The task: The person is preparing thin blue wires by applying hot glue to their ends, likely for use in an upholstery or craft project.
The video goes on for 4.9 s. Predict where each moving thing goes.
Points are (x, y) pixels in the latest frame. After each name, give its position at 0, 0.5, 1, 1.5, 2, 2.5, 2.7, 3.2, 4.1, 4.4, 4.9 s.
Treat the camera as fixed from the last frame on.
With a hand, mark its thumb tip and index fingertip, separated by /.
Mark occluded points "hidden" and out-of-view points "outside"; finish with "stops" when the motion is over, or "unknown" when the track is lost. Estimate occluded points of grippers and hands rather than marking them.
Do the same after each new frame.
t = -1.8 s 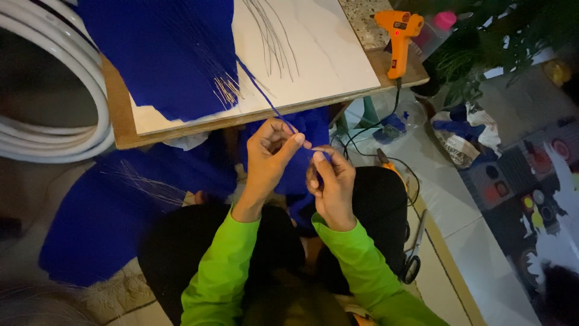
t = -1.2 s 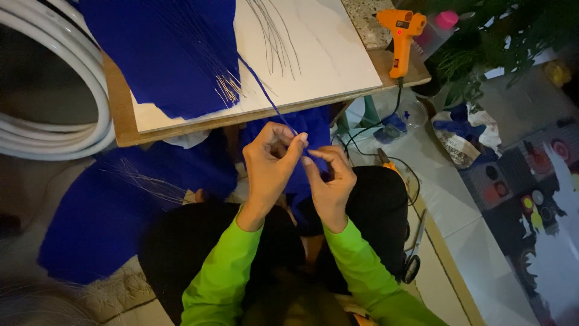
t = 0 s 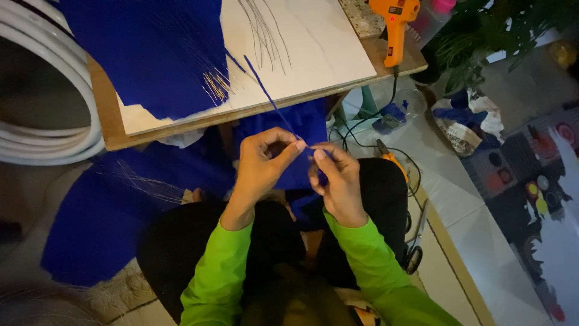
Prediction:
blue-wrapped thin wire: (283, 118) (287, 120) (279, 118) (267, 124) (293, 130) (291, 127) (291, 125) (291, 122) (289, 124) (293, 128) (297, 128)
narrow blue paper strip: (320, 179) (318, 177) (305, 203) (289, 196) (297, 196) (323, 160) (322, 162) (320, 166) (307, 190) (305, 193) (312, 200)
left hand: (303, 144)/(299, 149) (299, 140)/(295, 147) (302, 145)/(298, 148) (279, 131)/(274, 137) (302, 146)/(298, 150) (302, 142)/(297, 145) (299, 142)/(294, 145) (304, 141)/(298, 143) (300, 139)/(297, 146) (301, 142)/(297, 146) (306, 144)/(303, 149)
right hand: (318, 149)/(312, 149) (304, 156)/(305, 152) (309, 156)/(309, 155) (361, 167)/(356, 172) (323, 152)/(306, 138) (309, 152)/(307, 150) (309, 153)/(305, 150) (307, 153)/(309, 151) (314, 161)/(315, 163) (333, 159)/(323, 145) (316, 156)/(315, 155)

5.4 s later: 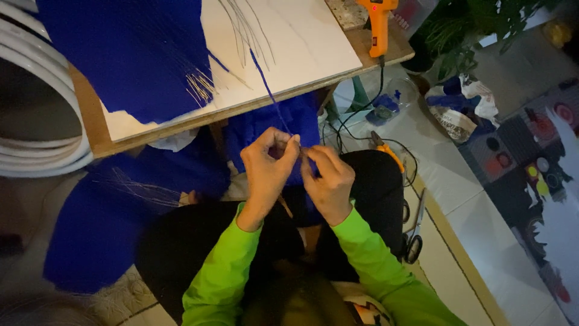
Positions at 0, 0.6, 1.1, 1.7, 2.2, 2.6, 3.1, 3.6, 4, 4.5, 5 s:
blue-wrapped thin wire: (284, 123) (284, 126) (288, 124) (287, 122) (286, 122) (288, 122) (280, 118) (246, 110) (235, 107) (242, 110) (245, 110)
orange hot glue gun: (379, 14) (379, 14) (379, 14) (379, 14) (379, 14) (379, 14) (379, 14) outside (340, 98) (303, 146) (303, 148)
narrow blue paper strip: (310, 186) (321, 202) (307, 202) (315, 200) (308, 200) (314, 201) (319, 189) hidden hidden hidden hidden
left hand: (296, 138)/(293, 146) (300, 146)/(294, 151) (297, 139)/(292, 143) (297, 145)/(293, 149) (299, 138)/(292, 145) (301, 146)/(297, 151) (293, 142)/(289, 146) (266, 129)/(261, 126) (254, 116)/(252, 122) (257, 118)/(256, 123) (263, 122)/(262, 126)
right hand: (305, 153)/(304, 152) (303, 163)/(304, 161) (304, 155)/(304, 152) (304, 161)/(302, 162) (304, 156)/(303, 153) (305, 158)/(303, 161) (311, 154)/(311, 153) (368, 26)/(374, 25) (354, 128)/(344, 114) (323, 163)/(322, 173) (321, 165)/(324, 167)

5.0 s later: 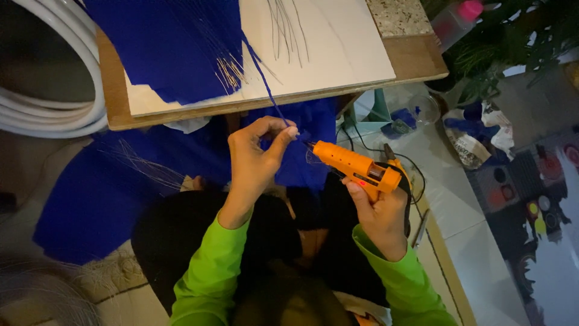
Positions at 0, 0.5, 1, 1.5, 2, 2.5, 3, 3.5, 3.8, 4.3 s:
blue-wrapped thin wire: (280, 112) (281, 112) (281, 111) (283, 112) (282, 112) (282, 114) (289, 114) (263, 127) (269, 125) (288, 113)
orange hot glue gun: (360, 170) (365, 174) (365, 174) (365, 175) (368, 176) (366, 179) (393, 154) (432, 23) (420, 13) (424, 22)
left hand: (296, 127)/(294, 132) (297, 129)/(295, 135) (299, 129)/(296, 135) (300, 129)/(295, 136) (300, 129)/(297, 136) (299, 129)/(296, 135) (303, 132)/(298, 137) (280, 145)/(277, 145) (286, 147)/(281, 147) (306, 142)/(298, 146)
right hand: (348, 179)/(350, 182) (354, 184)/(367, 188) (352, 183)/(368, 190) (352, 186)/(366, 188) (356, 186)/(371, 191) (352, 184)/(368, 191) (405, 160)/(375, 161) (420, 38)/(422, 42) (409, 29)/(415, 30) (331, 140)/(303, 130)

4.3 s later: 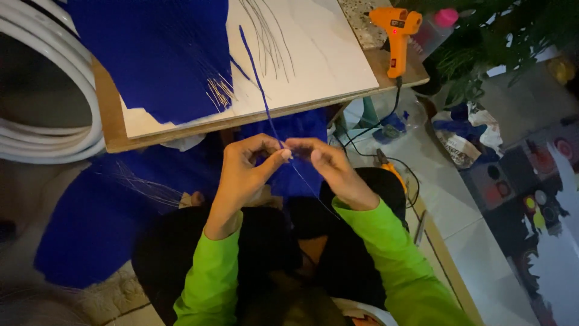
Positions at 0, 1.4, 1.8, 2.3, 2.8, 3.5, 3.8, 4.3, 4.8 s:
blue-wrapped thin wire: (272, 125) (271, 127) (276, 120) (274, 122) (277, 116) (270, 122) (268, 124) (290, 113) (282, 115)
narrow blue paper strip: (289, 201) (303, 215) (299, 215) (299, 213) (297, 212) (300, 214) (300, 210) (304, 216) (299, 205)
left hand: (292, 152)/(285, 156) (296, 150)/(289, 150) (295, 146)/(286, 145) (299, 155)/(298, 149) (299, 149)/(293, 146) (300, 157)/(295, 153) (300, 150)/(291, 151) (297, 146)/(300, 139) (300, 151)/(298, 156)
right hand: (315, 148)/(289, 140) (308, 156)/(305, 157) (308, 158)/(301, 157) (310, 159)/(305, 158) (306, 160)/(303, 159) (309, 162)/(305, 164) (305, 161)/(304, 163) (308, 161)/(308, 164) (311, 163)/(307, 164)

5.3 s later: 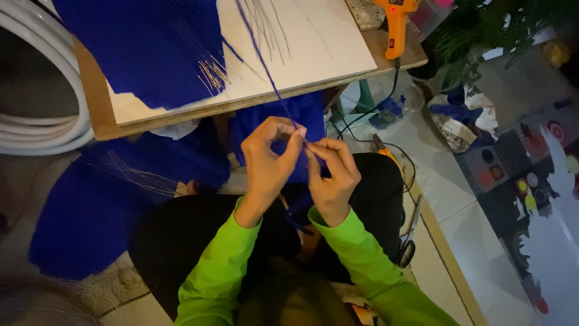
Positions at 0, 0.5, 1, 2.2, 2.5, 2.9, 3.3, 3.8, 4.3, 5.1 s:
blue-wrapped thin wire: (280, 98) (282, 93) (273, 100) (261, 101) (268, 111) (292, 98) (298, 97) (295, 99) (291, 97) (278, 105)
narrow blue paper strip: (299, 201) (304, 198) (303, 201) (304, 205) (303, 205) (312, 199) (307, 195) (307, 192) (315, 199) (318, 201)
left hand: (304, 128)/(298, 138) (294, 120)/(292, 116) (290, 118)/(293, 124) (265, 102)/(267, 106) (265, 104)/(271, 109) (304, 131)/(304, 120) (315, 141)/(310, 144) (307, 138)/(303, 144) (308, 134)/(304, 140) (304, 137)/(300, 145)
right hand: (307, 145)/(306, 142) (312, 142)/(312, 145) (307, 144)/(307, 145) (318, 163)/(314, 163) (321, 166)/(320, 166) (323, 153)/(324, 154) (317, 149)/(317, 149) (320, 148)/(316, 148) (317, 148)/(316, 145) (318, 151)/(315, 150)

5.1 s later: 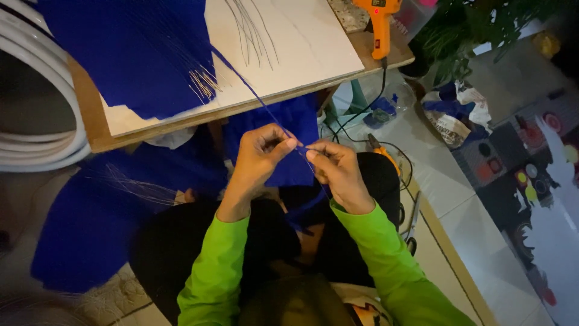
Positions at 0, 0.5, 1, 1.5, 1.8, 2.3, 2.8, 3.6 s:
blue-wrapped thin wire: (268, 110) (266, 105) (279, 101) (277, 101) (275, 102) (269, 101) (275, 101) (261, 114)
narrow blue paper strip: (312, 203) (309, 203) (314, 203) (304, 202) (304, 204) (307, 200) (308, 202) (290, 186)
left hand: (295, 140)/(291, 148) (297, 138)/(295, 146) (303, 144)/(298, 149) (297, 145)/(295, 148) (300, 145)/(293, 148) (306, 145)/(301, 143) (298, 145)/(295, 149) (281, 132)/(277, 136)
right hand: (310, 153)/(308, 152) (307, 153)/(306, 150) (305, 157)/(305, 156) (312, 156)/(306, 155) (313, 156)/(305, 154) (310, 154)/(310, 154) (309, 157)/(307, 157) (380, 43)/(410, 21)

